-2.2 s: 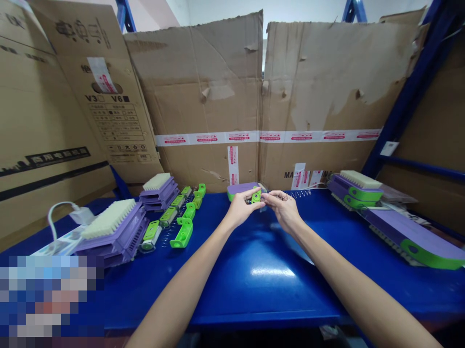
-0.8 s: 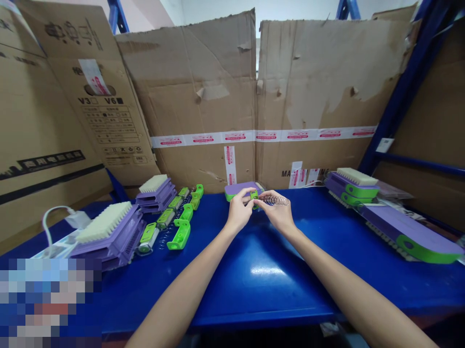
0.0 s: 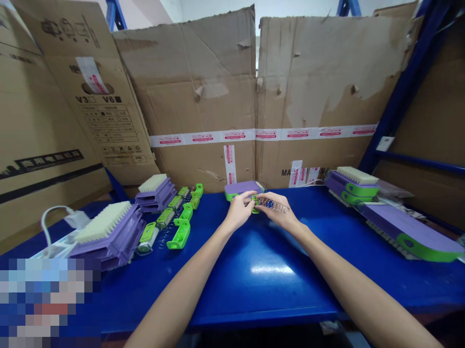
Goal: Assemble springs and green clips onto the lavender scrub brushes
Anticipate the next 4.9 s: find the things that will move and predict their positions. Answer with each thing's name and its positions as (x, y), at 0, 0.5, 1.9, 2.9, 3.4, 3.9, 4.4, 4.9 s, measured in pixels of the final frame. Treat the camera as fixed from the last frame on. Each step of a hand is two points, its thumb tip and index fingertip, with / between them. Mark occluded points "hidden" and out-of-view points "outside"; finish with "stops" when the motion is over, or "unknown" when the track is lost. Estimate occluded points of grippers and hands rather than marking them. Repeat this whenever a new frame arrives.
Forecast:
green clip plate with holes: (254, 204) (254, 205) (254, 212) (253, 200) (252, 208) (248, 215) stops
metal coil spring: (273, 205) (272, 205) (269, 225) (276, 199) (266, 189) (257, 205) stops
left hand: (255, 202)/(258, 192) (254, 206)/(258, 194) (262, 214)/(263, 202) (255, 204)/(255, 192) (261, 214)/(257, 207) (254, 221)/(247, 216) stops
right hand: (256, 206)/(255, 199) (257, 208)/(253, 200) (253, 211)/(259, 207) (257, 198)/(259, 196) (255, 204)/(256, 195) (251, 216)/(249, 206) stops

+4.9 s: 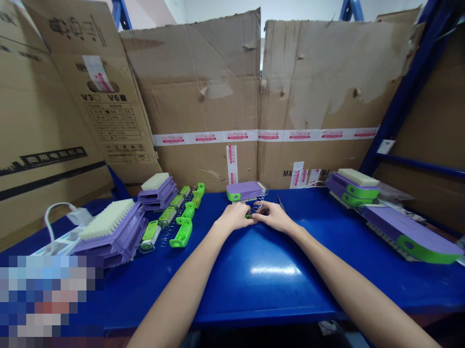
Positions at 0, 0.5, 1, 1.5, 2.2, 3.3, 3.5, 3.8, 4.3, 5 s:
lavender scrub brush: (244, 191) (244, 191) (240, 192) (247, 195) (250, 196) (230, 201) stops
green clip plate with holes: (250, 216) (250, 216) (262, 218) (262, 216) (262, 216) (266, 213) (279, 197) stops
metal coil spring: (259, 206) (259, 206) (270, 205) (267, 205) hidden (272, 198) (280, 186) (264, 203) (275, 212) (276, 207)
white sponge head with green base: hidden hidden (256, 188) (267, 192) (276, 193) (252, 200) stops
clear plastic cap: (262, 189) (262, 189) (257, 189) (268, 193) (277, 192) (295, 194) (294, 193) (295, 195) (297, 199) (301, 204)
small dark screwdriver: (280, 203) (280, 203) hidden hidden hidden (289, 191) (287, 190) (282, 187) (270, 199) (264, 204)
left hand: (256, 221)/(249, 217) (256, 222)/(250, 216) (244, 198)/(234, 192) (239, 205)/(248, 187) (252, 204)/(260, 183) (248, 209)/(245, 191) (247, 206)/(244, 192) (247, 205)/(244, 193) (249, 207)/(247, 195) (252, 202)/(250, 196)
right hand: (253, 216)/(251, 207) (254, 215)/(251, 206) (262, 207)/(273, 220) (269, 189)/(274, 181) (279, 183)/(278, 179) (292, 194)/(288, 188) (289, 192)/(284, 188) (286, 192)/(279, 189) (274, 203)/(265, 201) (266, 206)/(260, 207)

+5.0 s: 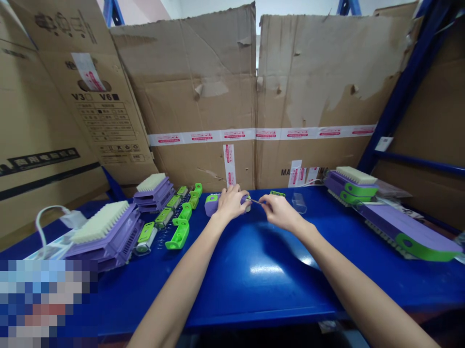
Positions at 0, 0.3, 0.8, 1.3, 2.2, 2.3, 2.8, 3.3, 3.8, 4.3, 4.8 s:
lavender scrub brush: (226, 204) (225, 205) (222, 203) (231, 199) (241, 196) (241, 196) (241, 195) (241, 196) (239, 192) (241, 190) (233, 188)
green clip plate with holes: (278, 194) (278, 194) (278, 194) (274, 192) (268, 196) (271, 210) (275, 197) (265, 196) (278, 195) (278, 188) (265, 185)
metal coil spring: (274, 206) (275, 204) hidden hidden (257, 195) (261, 199) (261, 195) (255, 194) (258, 194) (262, 190) (253, 187)
left hand: (250, 202)/(248, 196) (249, 201)/(246, 195) (247, 206)/(243, 193) (241, 209)/(238, 193) (248, 199)/(245, 192) (247, 198)/(245, 192) (244, 200)/(244, 193) (254, 201)/(246, 191) (250, 198)/(244, 185) (250, 197)/(250, 183) (242, 193)/(238, 180)
right hand: (264, 206)/(258, 207) (259, 214)/(254, 213) (272, 201)/(272, 194) (277, 203)/(277, 197) (254, 194)/(280, 172) (252, 195)/(273, 173) (246, 194)/(253, 189) (252, 192)/(256, 195) (256, 187)/(256, 191) (265, 183)/(260, 182) (262, 188)/(268, 177)

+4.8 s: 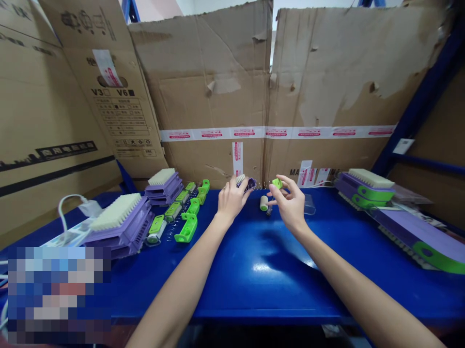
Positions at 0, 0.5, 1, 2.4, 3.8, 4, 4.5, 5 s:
lavender scrub brush: (241, 186) (239, 190) (245, 189) (252, 189) stops
green clip plate with holes: (277, 184) (269, 194) (263, 197) (264, 192) (262, 193) stops
metal coil spring: (262, 186) (254, 192) (252, 194) hidden hidden hidden hidden hidden
left hand: (251, 191)/(247, 178) (242, 197)/(243, 185) (244, 200)/(248, 187) (252, 200)/(255, 189) stops
right hand: (272, 187)/(278, 176) (264, 198)/(269, 183) (257, 200)/(261, 189) (259, 196)/(262, 187) (260, 199)/(262, 187) (260, 197)/(263, 187) (259, 196)/(261, 194) (258, 199)/(259, 198)

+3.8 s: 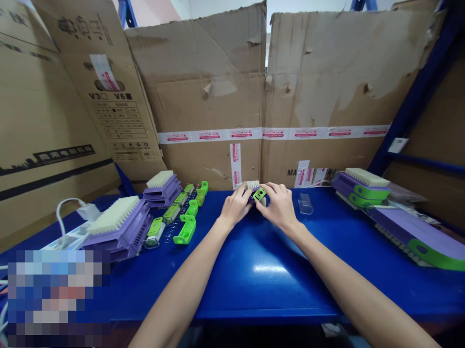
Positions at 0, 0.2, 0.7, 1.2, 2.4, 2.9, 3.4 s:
right hand: (258, 199)/(259, 187) (257, 197)/(261, 187) (256, 197)/(259, 194) (256, 199)/(257, 198) (255, 199)/(258, 192) (253, 200)/(254, 198) (252, 201)/(251, 202)

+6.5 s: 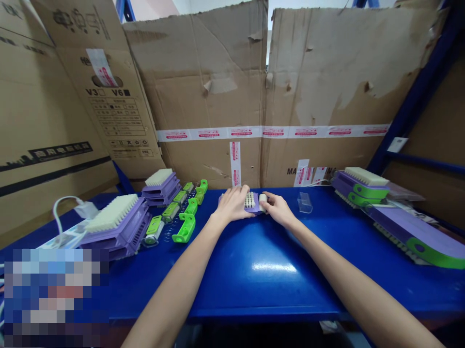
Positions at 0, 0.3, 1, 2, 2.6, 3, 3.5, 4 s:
white sponge head with green base: (263, 199) (264, 199) (260, 197) (263, 193) (256, 191) (263, 191) (263, 193) (264, 196)
clear plastic cap: (305, 203) (305, 203) (305, 203) (305, 203) (296, 197) (274, 192) (271, 194) (266, 196)
left hand: (253, 216)/(248, 194) (254, 209)/(250, 188) (251, 205)/(246, 188) (246, 195)/(250, 184) (243, 199)/(242, 182) (251, 200)/(249, 183) (251, 202)/(249, 184) (252, 204)/(254, 187)

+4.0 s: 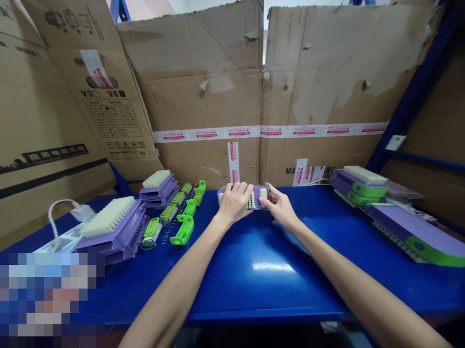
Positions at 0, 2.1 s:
lavender scrub brush: (243, 197) (324, 210)
white sponge head with green base: (263, 196) (297, 190)
clear plastic cap: (265, 196) (293, 192)
left hand: (251, 205)/(253, 187) (248, 206)/(242, 205)
right hand: (259, 197)/(264, 181) (326, 223)/(328, 190)

